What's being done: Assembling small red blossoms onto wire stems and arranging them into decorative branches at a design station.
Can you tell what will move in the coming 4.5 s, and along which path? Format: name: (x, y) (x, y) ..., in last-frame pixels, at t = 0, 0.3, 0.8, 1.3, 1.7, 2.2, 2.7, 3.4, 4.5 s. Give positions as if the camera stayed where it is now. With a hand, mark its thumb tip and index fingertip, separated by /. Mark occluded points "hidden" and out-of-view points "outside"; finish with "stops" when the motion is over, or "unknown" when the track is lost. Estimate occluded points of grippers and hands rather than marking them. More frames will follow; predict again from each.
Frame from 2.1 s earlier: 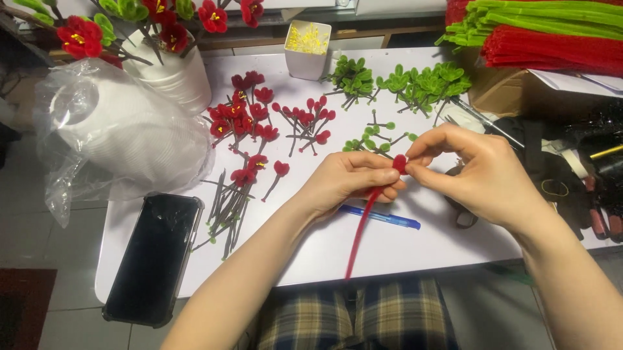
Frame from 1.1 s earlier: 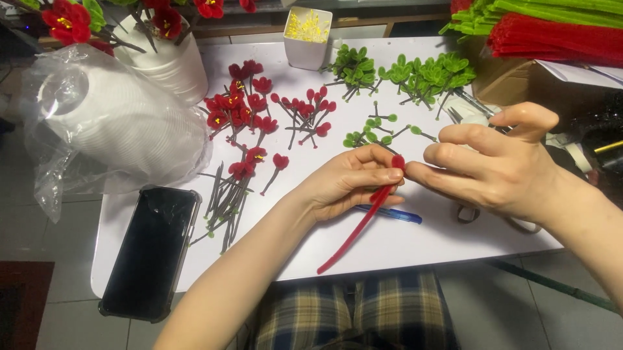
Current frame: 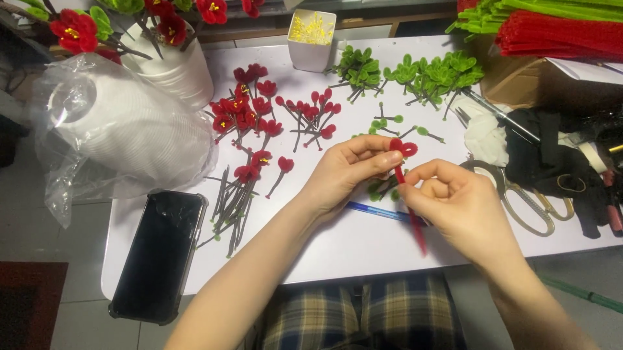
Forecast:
red pipe cleaner blossom: (401, 151) (402, 151) (400, 149) (406, 165) (404, 162) (410, 159) (406, 156) (405, 157) (401, 147)
left hand: (395, 160)/(397, 147) (400, 159)/(403, 159) (395, 158)/(398, 156) (399, 167)/(407, 171) (397, 171)/(405, 167) (405, 170)/(406, 164) (401, 167)/(409, 159) (403, 168)/(411, 163) (399, 159)/(401, 151)
right hand: (406, 193)/(409, 196) (437, 169)/(437, 163) (413, 158)/(415, 142) (417, 179)/(427, 155) (420, 172)/(421, 164) (426, 165)/(422, 169) (428, 159)/(420, 166) (413, 163)/(424, 162) (413, 153)/(417, 150)

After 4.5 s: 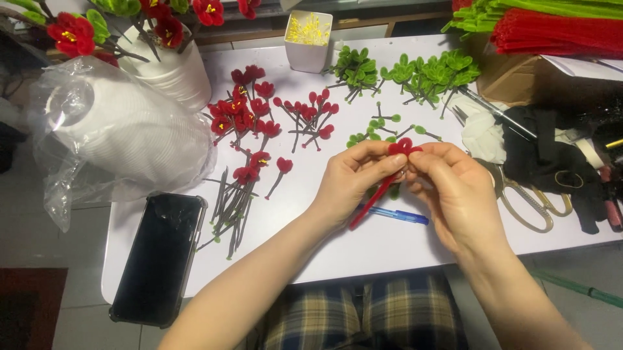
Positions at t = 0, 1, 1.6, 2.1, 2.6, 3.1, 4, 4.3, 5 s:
red pipe cleaner blossom: (402, 150) (396, 141) (397, 149) (396, 150) (406, 159) (412, 177) (403, 162) (403, 164) (399, 150)
left hand: (400, 162)/(402, 154) (390, 151)/(388, 142) (401, 160)/(404, 152) (399, 159)/(398, 158) (402, 164)/(407, 172) (410, 194)/(415, 181) (406, 172)/(411, 173) (404, 178)/(408, 173) (401, 163)/(398, 153)
right hand: (413, 156)/(417, 152) (387, 176)/(397, 175) (420, 170)/(423, 168) (420, 154)/(429, 147) (422, 169)/(417, 171) (435, 185)/(446, 176) (422, 166)/(422, 166) (412, 170)/(436, 165) (375, 183)/(389, 184)

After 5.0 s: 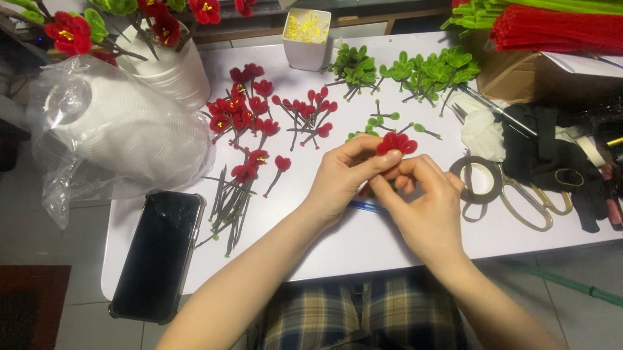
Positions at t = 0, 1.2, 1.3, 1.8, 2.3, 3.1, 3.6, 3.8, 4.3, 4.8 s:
red pipe cleaner blossom: (396, 146) (377, 135) (378, 133) (379, 135) (388, 145) (397, 167) (395, 159) (395, 159) (391, 153) (386, 146)
left hand: (397, 159)/(395, 149) (381, 142)/(381, 138) (379, 142)/(380, 138) (382, 145)/(385, 136) (391, 157)/(396, 148) (398, 166)/(400, 176) (398, 166)/(401, 162) (399, 167)/(404, 164) (392, 159)/(397, 153) (385, 151)/(388, 147)
right hand: (372, 179)/(387, 180) (385, 162)/(393, 167) (364, 174)/(374, 168) (429, 154)/(427, 156) (408, 158)/(404, 149) (410, 177)/(442, 174) (428, 152)/(425, 149) (410, 159)/(414, 163) (410, 166)/(424, 153) (411, 156)/(412, 148)

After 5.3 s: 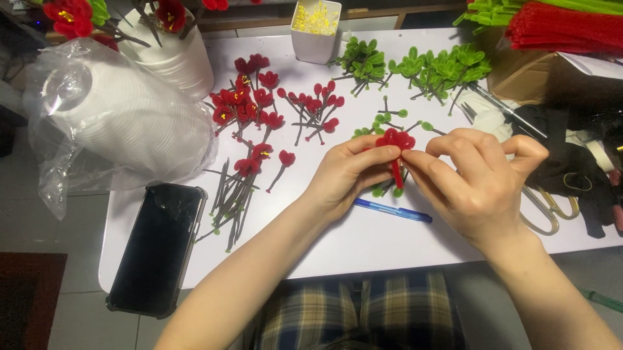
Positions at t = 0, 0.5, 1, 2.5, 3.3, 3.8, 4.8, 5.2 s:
red pipe cleaner blossom: (395, 143) (396, 140) (394, 138) (337, 102) (336, 99) (339, 101) (330, 94) (354, 108)
small bunch of yellow stamens: hidden hidden hidden hidden hidden hidden outside (378, 87)
left hand: (395, 151)/(398, 144) (394, 150)/(396, 133) (395, 148)/(392, 125) (336, 110)/(319, 90) (336, 109)/(321, 87) (336, 111)/(326, 89) (325, 116)/(338, 112) (352, 104)/(357, 97)
right hand: (406, 150)/(409, 150) (412, 151)/(404, 154) (412, 148)/(411, 131) (418, 88)/(408, 82) (306, 11)/(307, 17) outside outside (370, 88)/(376, 80)

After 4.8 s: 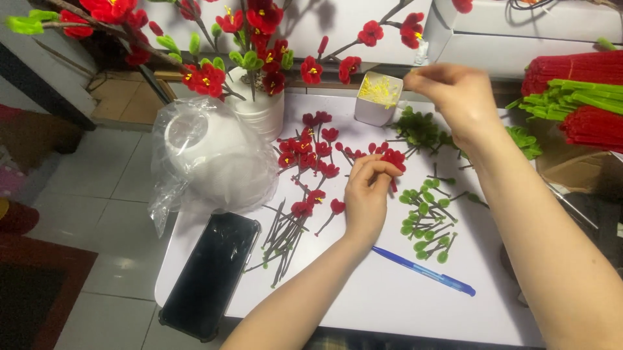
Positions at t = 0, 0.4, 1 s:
red pipe cleaner blossom: (392, 160) (414, 176) (418, 181)
small bunch of yellow stamens: (411, 74) (442, 164) (430, 175)
left hand: (384, 178)/(399, 178) (414, 174)/(417, 166) (425, 188)/(422, 182)
right hand: (406, 81)/(409, 75) (433, 164)/(441, 158) (425, 179)/(428, 174)

